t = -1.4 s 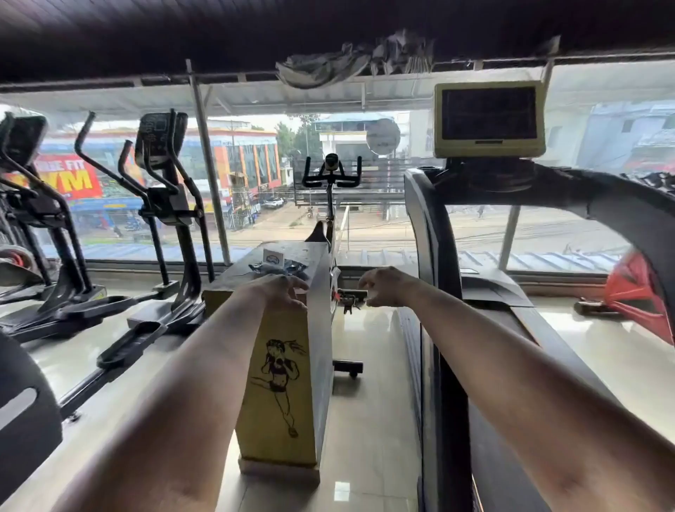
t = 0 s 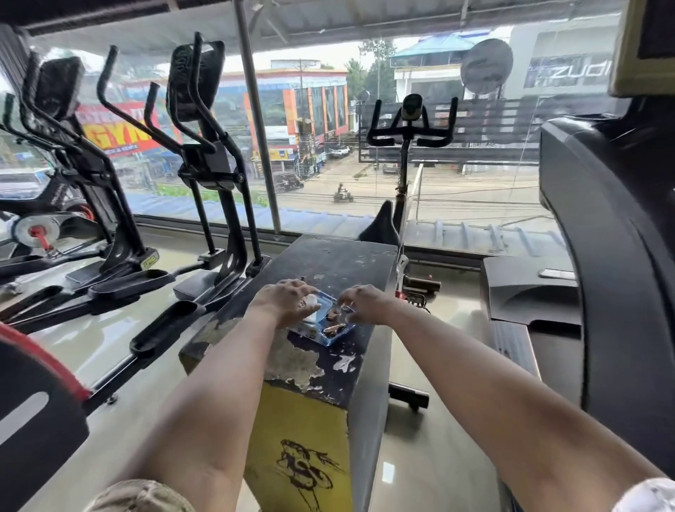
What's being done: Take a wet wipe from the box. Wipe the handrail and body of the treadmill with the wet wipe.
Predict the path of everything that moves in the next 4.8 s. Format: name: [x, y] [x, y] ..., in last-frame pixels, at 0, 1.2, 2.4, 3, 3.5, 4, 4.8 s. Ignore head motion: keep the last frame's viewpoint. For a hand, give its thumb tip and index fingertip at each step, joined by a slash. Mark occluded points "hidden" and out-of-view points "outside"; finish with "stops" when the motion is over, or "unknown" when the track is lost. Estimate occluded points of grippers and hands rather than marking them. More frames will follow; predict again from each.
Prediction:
white wet wipe: hidden hidden [333, 269] [390, 268] [477, 262] [512, 236] [465, 193]
blue wet wipe pack with flip lid: [324, 320] [301, 310] [298, 304] [294, 283] [294, 283] [294, 283] hidden
left hand: [320, 305]/[317, 289] [305, 329]/[296, 291] [306, 327]/[301, 287] [340, 282]/[345, 279] [425, 242]/[435, 231] [466, 229]/[473, 219] [439, 196]/[442, 190]
right hand: [348, 314]/[339, 299] [313, 301]/[310, 303] [339, 243]/[338, 243] [398, 244]/[400, 239] [480, 233]/[481, 230] [513, 214]/[513, 212] [471, 180]/[472, 179]

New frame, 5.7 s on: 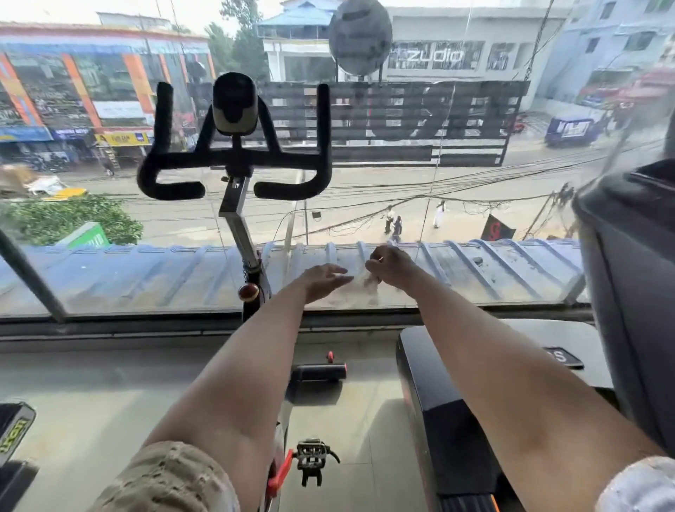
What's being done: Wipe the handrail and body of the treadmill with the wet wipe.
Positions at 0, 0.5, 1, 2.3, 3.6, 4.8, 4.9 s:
white wet wipe: [371, 282] [386, 251] [449, 234] [531, 241] [511, 219] [632, 177] [626, 166]
left hand: [355, 278]/[347, 273] [392, 245]/[390, 249] [454, 228]/[451, 232] [525, 235]/[519, 236] [504, 215]/[517, 206] [613, 164]/[660, 169] [614, 164]/[662, 170]
right hand: [372, 260]/[373, 267] [408, 227]/[405, 227] [456, 235]/[460, 235] [532, 235]/[547, 236] [512, 221]/[523, 216] [580, 193]/[643, 180] [571, 186]/[634, 175]

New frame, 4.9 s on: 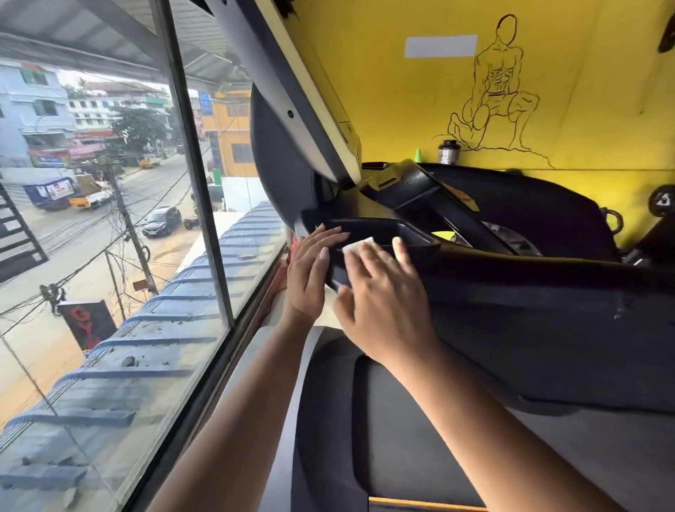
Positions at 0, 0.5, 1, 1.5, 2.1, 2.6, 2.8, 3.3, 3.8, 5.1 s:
white wet wipe: [359, 249] [391, 245] [452, 250] [351, 267] [398, 266] [453, 245] [478, 261] [553, 288] [514, 331] [538, 364]
left hand: [319, 245]/[342, 235] [314, 249]/[340, 238] [331, 243]/[356, 237] [330, 248]/[357, 239] [357, 253]/[376, 239] [379, 262]/[395, 242] [408, 269]/[419, 245] [414, 273]/[430, 256] [411, 274]/[425, 257] [495, 301]/[506, 265]
right hand: [347, 284]/[356, 251] [368, 275]/[380, 248] [440, 272]/[451, 251] [346, 325]/[349, 276] [399, 300]/[408, 261] [456, 251]/[456, 242] [453, 288]/[476, 258] [481, 317]/[536, 288] [446, 351]/[505, 324] [474, 375]/[523, 354]

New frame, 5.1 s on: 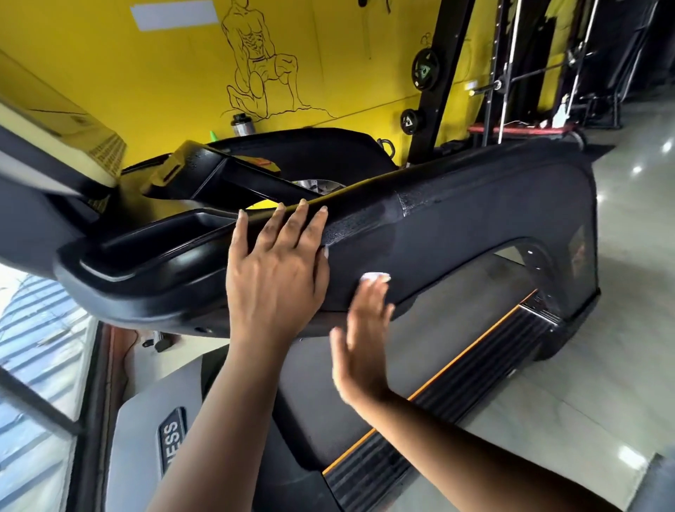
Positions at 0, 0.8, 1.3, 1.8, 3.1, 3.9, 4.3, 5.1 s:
white wet wipe: [374, 280] [424, 253] [421, 229] [370, 208] [491, 154] [538, 148] [541, 155] [590, 156]
left hand: [317, 244]/[311, 207] [325, 237]/[321, 204] [324, 236]/[321, 202] [324, 234]/[323, 202] [455, 202]/[453, 149] [512, 180]/[509, 134] [534, 174]/[533, 132] [559, 172]/[563, 132]
right hand: [334, 320]/[362, 278] [384, 282]/[413, 252] [385, 259]/[412, 228] [359, 254]/[366, 210] [481, 175]/[489, 157] [537, 166]/[534, 150] [541, 173]/[538, 152] [582, 166]/[587, 158]

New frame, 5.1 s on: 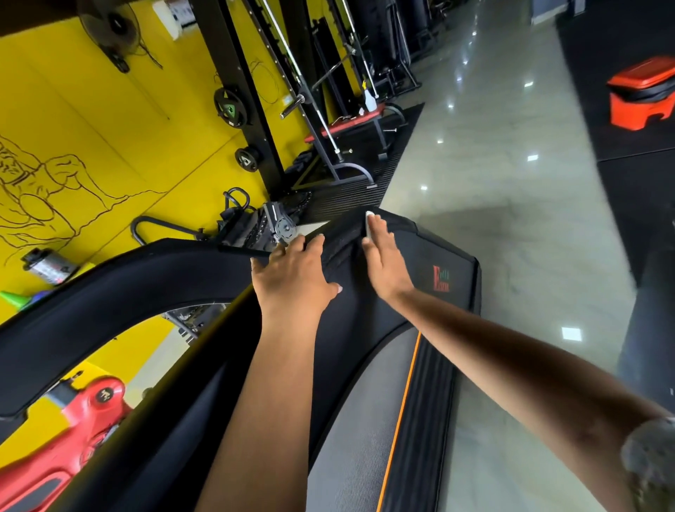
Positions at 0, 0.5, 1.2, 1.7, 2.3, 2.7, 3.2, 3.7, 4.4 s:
white wet wipe: [370, 220] [395, 217] [410, 220] [376, 221] [375, 223] [350, 286] [254, 462] outside outside
left hand: [338, 280]/[316, 223] [353, 271]/[330, 214] [354, 269]/[332, 212] [353, 271]/[330, 219] [333, 275]/[313, 233] [288, 359]/[267, 308] outside outside unknown
right hand: [366, 241]/[371, 219] [393, 232]/[392, 218] [405, 224]/[409, 220] [382, 234]/[376, 223] [391, 223]/[372, 222] [363, 295]/[345, 283] [261, 477]/[254, 455] outside outside

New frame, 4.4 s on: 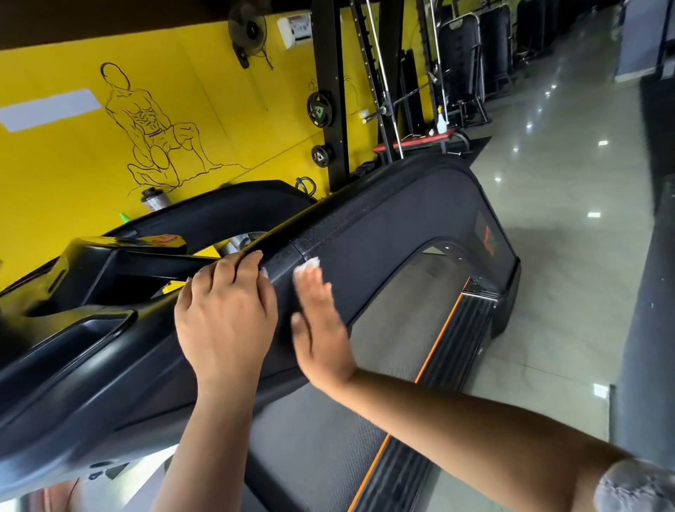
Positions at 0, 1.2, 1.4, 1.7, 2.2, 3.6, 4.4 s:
white wet wipe: [311, 265] [380, 266] [333, 291] [382, 226] [369, 223] [407, 216] [396, 246]
left hand: [249, 272]/[243, 256] [293, 262]/[287, 237] [297, 257]/[289, 231] [308, 247]/[300, 221] [323, 229]/[319, 209] [371, 208]/[363, 178] [384, 201]/[379, 172]
right hand: [301, 310]/[301, 272] [360, 291]/[378, 269] [319, 337]/[329, 296] [374, 256]/[386, 234] [365, 240]/[369, 218] [392, 241]/[404, 221] [383, 275]/[391, 252]

